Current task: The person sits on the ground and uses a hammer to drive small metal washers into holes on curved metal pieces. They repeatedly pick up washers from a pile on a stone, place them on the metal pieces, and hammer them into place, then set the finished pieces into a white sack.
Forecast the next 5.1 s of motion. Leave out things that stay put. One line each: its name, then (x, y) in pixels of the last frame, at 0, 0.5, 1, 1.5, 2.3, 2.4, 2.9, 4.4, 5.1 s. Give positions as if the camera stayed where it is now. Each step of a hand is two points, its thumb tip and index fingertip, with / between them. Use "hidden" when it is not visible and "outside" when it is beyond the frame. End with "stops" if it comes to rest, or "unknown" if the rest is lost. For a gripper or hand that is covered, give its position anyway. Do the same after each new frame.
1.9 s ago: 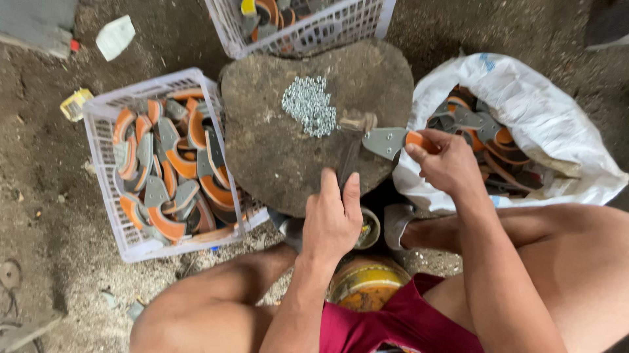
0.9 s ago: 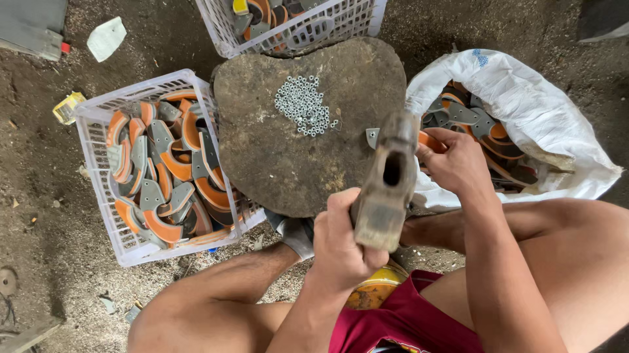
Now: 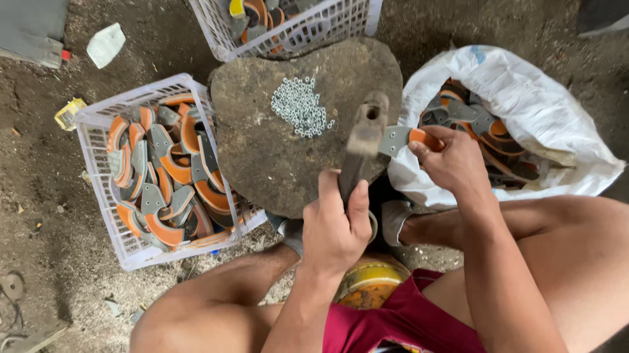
hammer: (361, 147) (338, 146) (340, 170) (337, 170) (359, 158) (358, 150) (342, 173) (335, 173) (332, 175)
curved orange and grey metal piece: (409, 138) (411, 135) (408, 158) (407, 153) (404, 141) (404, 139) (426, 122) hidden hidden
left hand: (360, 193)/(345, 184) (344, 177)/(332, 173) (347, 187)/(341, 195) (344, 188)/(339, 187) (363, 181)/(347, 175) (359, 184)/(344, 176) (350, 194)/(343, 201) (343, 191)/(340, 192) (339, 192)/(338, 197)
right hand: (412, 144)/(423, 132) (417, 145)/(425, 135) (417, 154)/(401, 154) (412, 155)/(405, 153) (404, 146)/(409, 146) (405, 146)/(410, 146) (435, 121)/(427, 130) (463, 178)/(461, 166) (433, 139)/(428, 133)

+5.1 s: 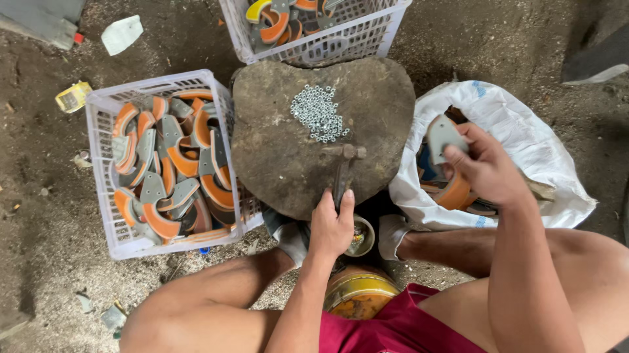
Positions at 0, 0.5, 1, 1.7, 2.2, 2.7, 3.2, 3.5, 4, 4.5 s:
hammer: (343, 175) (361, 170) (377, 171) (354, 170) (352, 168) (362, 169) (367, 168) (374, 167) (366, 176) (369, 179)
curved orange and grey metal piece: (452, 157) (410, 159) (414, 161) (411, 160) (404, 161) (403, 159) (403, 156) (404, 157) (399, 153) (398, 153)
left hand: (350, 191)/(346, 196) (362, 199)/(348, 195) (373, 200)/(360, 193) (360, 193)/(346, 190) (358, 192)/(347, 194) (365, 193)/(349, 192) (370, 198)/(357, 189) (371, 191)/(355, 189) (367, 203)/(348, 201) (369, 203)/(349, 197)
right hand: (445, 149)/(440, 143) (410, 183)/(393, 153) (410, 185)/(395, 159) (411, 185)/(398, 156) (401, 151)/(412, 156) (397, 149)/(411, 148) stops

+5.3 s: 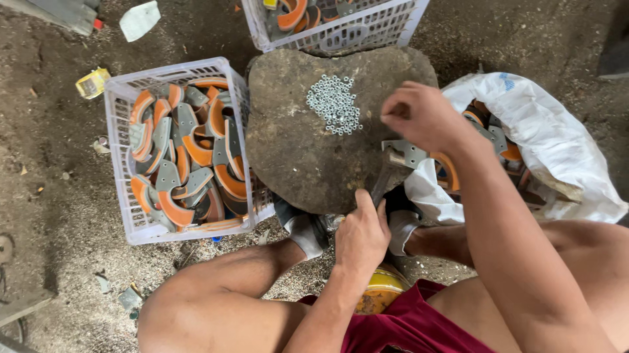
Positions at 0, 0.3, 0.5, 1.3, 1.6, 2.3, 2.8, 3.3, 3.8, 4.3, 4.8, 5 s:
hammer: (385, 176) (383, 174) (382, 176) (382, 175) (381, 176) (394, 160) (407, 161) (382, 171) (380, 172) stops
curved orange and grey metal piece: (425, 154) (415, 151) (414, 152) (418, 150) (427, 152) (427, 151) (426, 146) (424, 149) (408, 153) (410, 149) (416, 147) (416, 146)
left hand: (385, 202)/(364, 198) (384, 200)/(364, 198) (384, 201)/(364, 199) (384, 201)/(365, 200) (384, 201)/(364, 199) (397, 182)/(380, 180) (406, 187)/(386, 183) (383, 196)/(363, 190) (381, 197)/(360, 194) (380, 194)/(357, 188) (380, 193)/(361, 193) (379, 193)/(362, 194)
right hand: (389, 121)/(390, 118) (423, 151)/(422, 143) (420, 153)/(416, 145) (422, 152)/(422, 133) (436, 155)/(437, 146) (436, 154)/(437, 142) (432, 151)/(434, 141) (429, 144)/(431, 128) (356, 104)/(349, 99) (424, 156)/(418, 152) (418, 164)/(411, 154) (419, 164)/(412, 155)

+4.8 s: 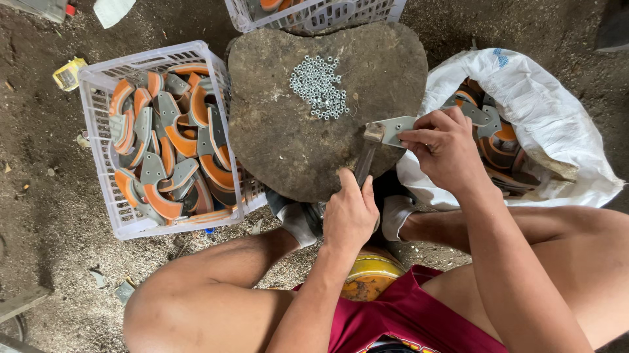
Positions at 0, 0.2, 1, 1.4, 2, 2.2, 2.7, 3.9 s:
hammer: (367, 157) (366, 157) (391, 157) (393, 158) (404, 158) (420, 176) (380, 165) (382, 167)
left hand: (371, 179)/(352, 179) (370, 178)/(353, 180) (388, 185)/(368, 180) (391, 180)/(372, 180) (397, 191)/(383, 187) (405, 199)/(390, 187) (379, 186)/(362, 184) (379, 191)/(365, 197)
right hand: (409, 147)/(401, 137) (410, 147)/(402, 138) (421, 137)/(424, 122) (422, 132)/(427, 117) (423, 133)/(424, 118) (420, 139)/(422, 119) (419, 134)/(426, 119) (353, 99)/(345, 93)

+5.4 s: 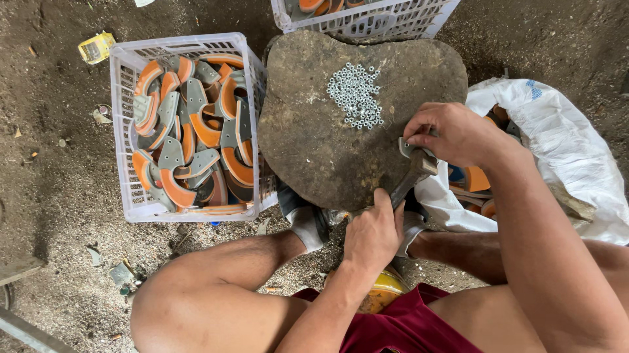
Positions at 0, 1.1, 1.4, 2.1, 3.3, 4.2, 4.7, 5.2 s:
hammer: (409, 180) (409, 181) (408, 181) (405, 164) (407, 161) (379, 176) (371, 179) (369, 177)
curved orange and grey metal piece: (409, 147) (408, 147) (447, 149) (448, 151) (447, 151) (467, 176) (462, 195) outside
left hand: (401, 203)/(384, 206) (400, 204)/(384, 205) (402, 202)/(383, 201) (407, 193)/(388, 193) (414, 208)/(397, 187) (380, 200)/(366, 204) (374, 200)/(359, 198) (374, 201)/(357, 197)
right hand: (413, 143)/(408, 137) (415, 145)/(406, 138) (449, 138)/(458, 126) (434, 153)/(458, 161) (434, 151)/(459, 156) (466, 173)/(451, 194) (466, 173)/(448, 189) (448, 8)/(455, 6)

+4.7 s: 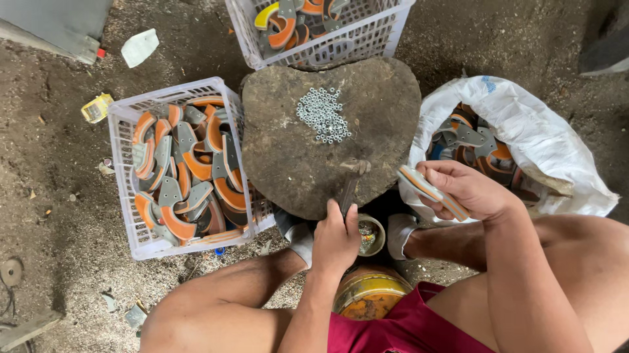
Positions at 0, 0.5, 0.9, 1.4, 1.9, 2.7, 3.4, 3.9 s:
hammer: (350, 187) (347, 186) (350, 188) (347, 188) (348, 184) (345, 188) (362, 180) (365, 178)
curved orange and grey metal piece: (429, 190) outside hidden hidden hidden hidden hidden hidden
curved orange and grey metal piece: hidden hidden hidden hidden hidden (521, 180) (402, 161) (395, 164)
left hand: (354, 207)/(342, 207) (354, 207)/(341, 206) (355, 207)/(344, 212) (350, 206)/(339, 210) (351, 203)/(339, 204) (347, 208)/(336, 210) (362, 203)/(350, 199) (368, 203)/(351, 199)
right hand: (429, 170)/(418, 187) (387, 30)/(398, 27) (487, 126)/(485, 133) (454, 194)/(449, 178) (447, 191)/(456, 183) (441, 171)/(445, 160) (409, 176)/(420, 159) (357, 124)/(355, 115)

